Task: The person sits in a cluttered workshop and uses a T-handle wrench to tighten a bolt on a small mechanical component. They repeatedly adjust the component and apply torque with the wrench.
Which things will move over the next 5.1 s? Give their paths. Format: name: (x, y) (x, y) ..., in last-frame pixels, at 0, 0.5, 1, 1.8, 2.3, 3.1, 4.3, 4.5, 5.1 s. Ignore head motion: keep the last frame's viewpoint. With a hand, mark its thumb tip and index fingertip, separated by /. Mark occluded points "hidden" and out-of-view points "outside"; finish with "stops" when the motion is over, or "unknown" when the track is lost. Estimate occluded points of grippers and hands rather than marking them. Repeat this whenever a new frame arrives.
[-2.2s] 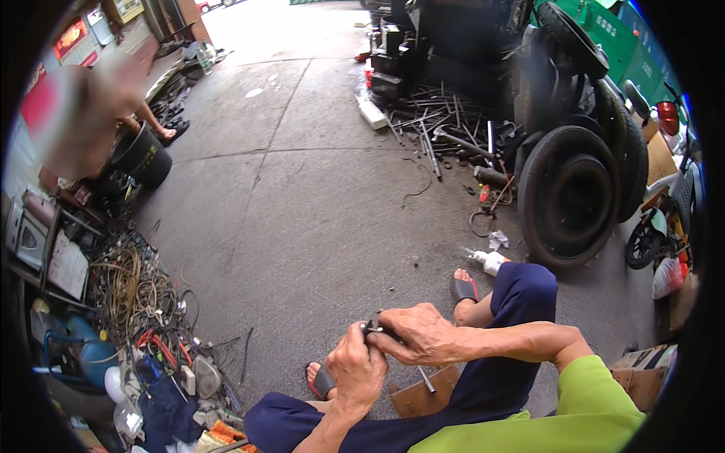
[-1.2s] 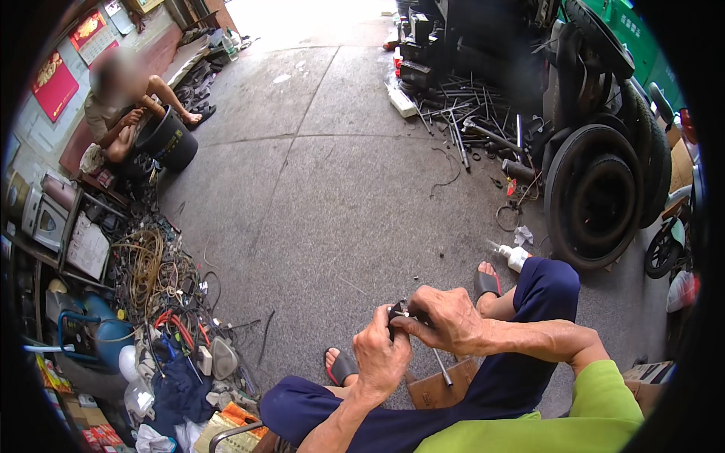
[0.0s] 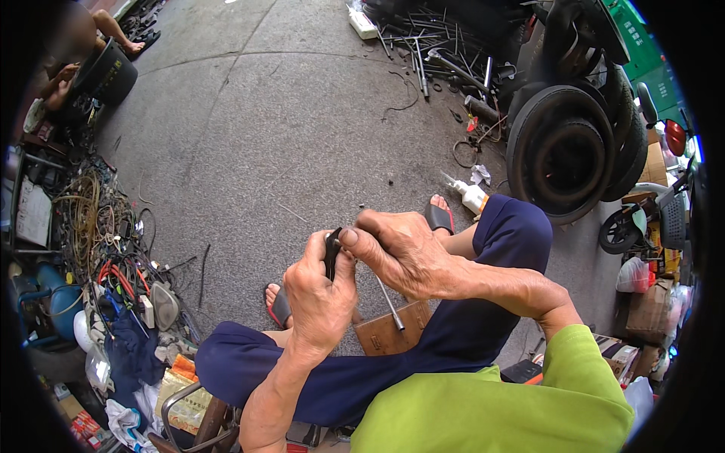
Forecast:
T-handle socket wrench: (387, 300) (387, 300) (387, 300) (387, 300) (373, 284) (456, 48) (321, 177) (342, 189) (320, 194)
black round horn with bracket: (333, 254) (338, 263) (329, 265) (288, 266) (287, 270) (316, 260) (324, 251) stops
small silver open-end spanner: hidden hidden hidden (285, 300) (286, 303) (310, 285) hidden hidden hidden
left hand: (353, 245)/(342, 243) (350, 243)/(347, 245) (331, 232)/(336, 235) (280, 234)/(287, 234) (277, 239)/(285, 238) (312, 229)/(317, 232) (319, 217)/(324, 220) (320, 216)/(325, 220) (324, 220)/(327, 227)
right hand: (344, 244)/(356, 245) (347, 254)/(346, 227) (344, 262)/(333, 228) (365, 278)/(380, 268) (363, 273)/(371, 279) (391, 107)/(387, 126) (374, 173)/(347, 179) (378, 169)/(351, 175) (371, 172)/(349, 184)

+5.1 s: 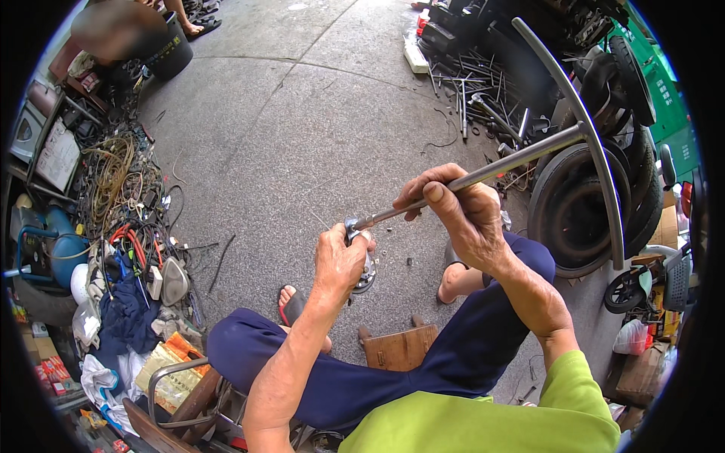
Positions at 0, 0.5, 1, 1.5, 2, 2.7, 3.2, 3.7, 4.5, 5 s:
T-handle socket wrench: (476, 177) (472, 191) (467, 190) (460, 207) (456, 194) (428, 211) (469, 172) (461, 175) (469, 183) (462, 181)
black round horn with bracket: (361, 264) (355, 259) (345, 247) (351, 266) (355, 273) (358, 276) (364, 279) stops
left hand: (366, 231)/(366, 239) (354, 223)/(357, 227) (345, 228)/(348, 227) (354, 235)/(356, 242) (359, 244)/(360, 252) (365, 245)/(365, 253) (372, 243)/(371, 251) stops
right hand: (432, 191)/(410, 198) (423, 204)/(406, 197) (422, 210)/(410, 195) (410, 210)/(416, 205) (418, 209)/(411, 205) (421, 206)/(409, 191) (433, 182)/(421, 171) (421, 190)/(426, 188) (434, 186)/(431, 175) (430, 195)/(427, 183)

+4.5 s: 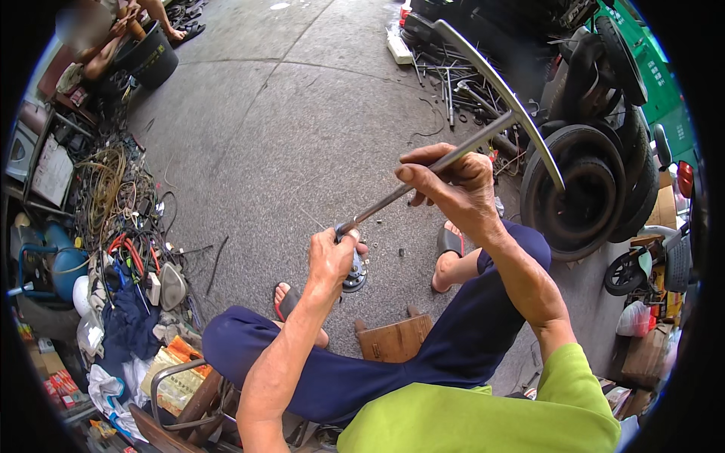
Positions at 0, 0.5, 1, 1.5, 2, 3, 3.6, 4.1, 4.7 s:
T-handle socket wrench: (436, 168) (428, 166) (424, 164) (431, 169) (429, 171) (366, 181) (396, 191) (379, 200) (365, 202)
black round horn with bracket: (353, 268) (353, 269) (352, 270) (354, 271) (341, 259) (234, 206) (263, 217) (266, 222) (244, 198)
left hand: (354, 231)/(357, 242) (354, 231)/(357, 242) (352, 231)/(356, 242) (357, 233)/(360, 246) (340, 223)/(342, 229) (243, 195)/(239, 205) (270, 214)/(263, 221) (270, 221)/(260, 229) (247, 199)/(238, 204)
right hand: (406, 174)/(404, 163) (402, 183)/(400, 172) (405, 185)/(396, 164) (407, 177)/(402, 163) (542, 110)/(463, 115) (510, 139)/(443, 165) (550, 161)/(468, 155) (429, 210)/(439, 187) (434, 237)/(412, 218)

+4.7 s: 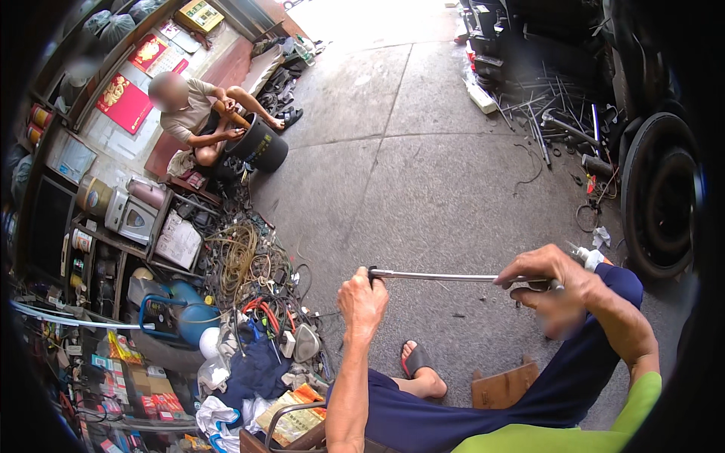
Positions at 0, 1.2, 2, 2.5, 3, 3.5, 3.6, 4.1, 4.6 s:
T-handle socket wrench: (464, 277) (442, 291) (447, 289) (450, 285) (446, 279) (444, 270) (463, 259) (460, 229) (474, 220)
black round horn with bracket: (373, 276) (367, 280) (369, 277) (372, 272) (368, 271) (357, 276) (361, 278) (349, 275) (382, 272)
left hand: (375, 277)/(368, 281) (366, 281)/(361, 284) (373, 276)/(365, 281) (376, 271)/(368, 276) (371, 268)/(364, 274) (362, 275)/(358, 279) (367, 271)/(365, 277) (360, 264)/(350, 261) (390, 267)/(380, 262)
right hand: (521, 298)/(502, 286) (484, 327)/(487, 320) (484, 325)/(492, 319) (490, 298)/(499, 318) (486, 286)/(495, 304) (499, 244)/(501, 252) (522, 220)/(517, 233) (564, 167)/(536, 178) (571, 160)/(543, 169)

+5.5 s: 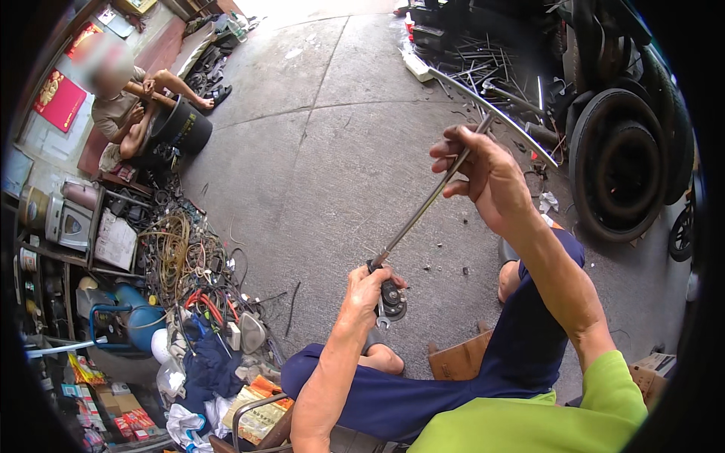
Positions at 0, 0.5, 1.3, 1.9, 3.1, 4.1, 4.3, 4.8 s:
T-handle socket wrench: (439, 187) (442, 192) (435, 189) (445, 188) (454, 191) (456, 202) (451, 203) (448, 210)
black round horn with bracket: (389, 294) (390, 293) (357, 267) (356, 257) (365, 263) (349, 257) (347, 258) (341, 254)
left hand: (388, 268)/(392, 273) (389, 262)/(392, 265) (359, 248)/(361, 247) (364, 244)/(367, 243) (372, 251)/(376, 251) (361, 246)/(367, 251) (357, 245)/(360, 254) (355, 244)/(360, 247)
right hand: (468, 129)/(447, 134) (450, 143)/(448, 177) (464, 159)/(464, 174) (461, 150)/(465, 181) (453, 161)/(459, 177) (458, 172)/(468, 201) (462, 175)/(457, 193) (442, 215)/(438, 204)

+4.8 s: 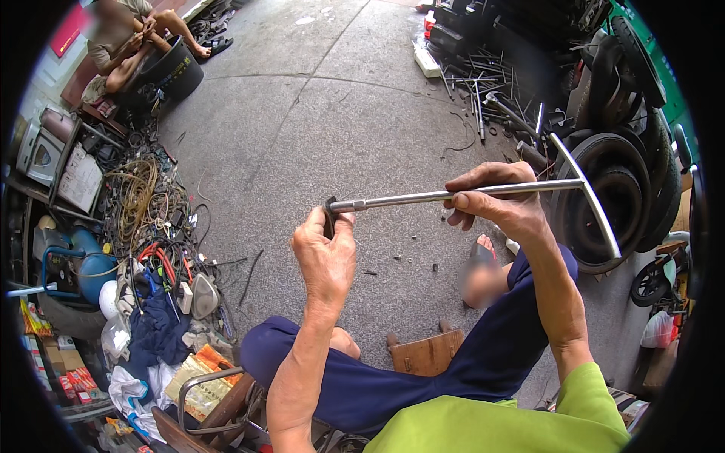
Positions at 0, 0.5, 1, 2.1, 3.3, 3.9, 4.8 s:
T-handle socket wrench: (462, 194) (491, 191) (517, 201) (409, 320) (473, 272) (524, 212) (446, 198)
black round horn with bracket: (330, 222) (409, 294) (400, 296) (311, 322) (332, 300) (361, 283) (303, 246)
small silver open-end spanner: hidden (396, 306) (385, 304) hidden hidden (340, 306) hidden
left hand: (347, 213)/(351, 218) (413, 261)/(417, 265) (413, 270)/(415, 273) (332, 312)/(329, 317) (348, 278)/(348, 282) (370, 263)/(372, 251) (320, 233)/(318, 233)
right hand: (457, 197)/(451, 186) (496, 176)/(470, 170) (580, 143)/(513, 120) (458, 328)/(452, 313) (492, 290)/(515, 220) (556, 145)/(505, 181) (486, 150)/(455, 189)

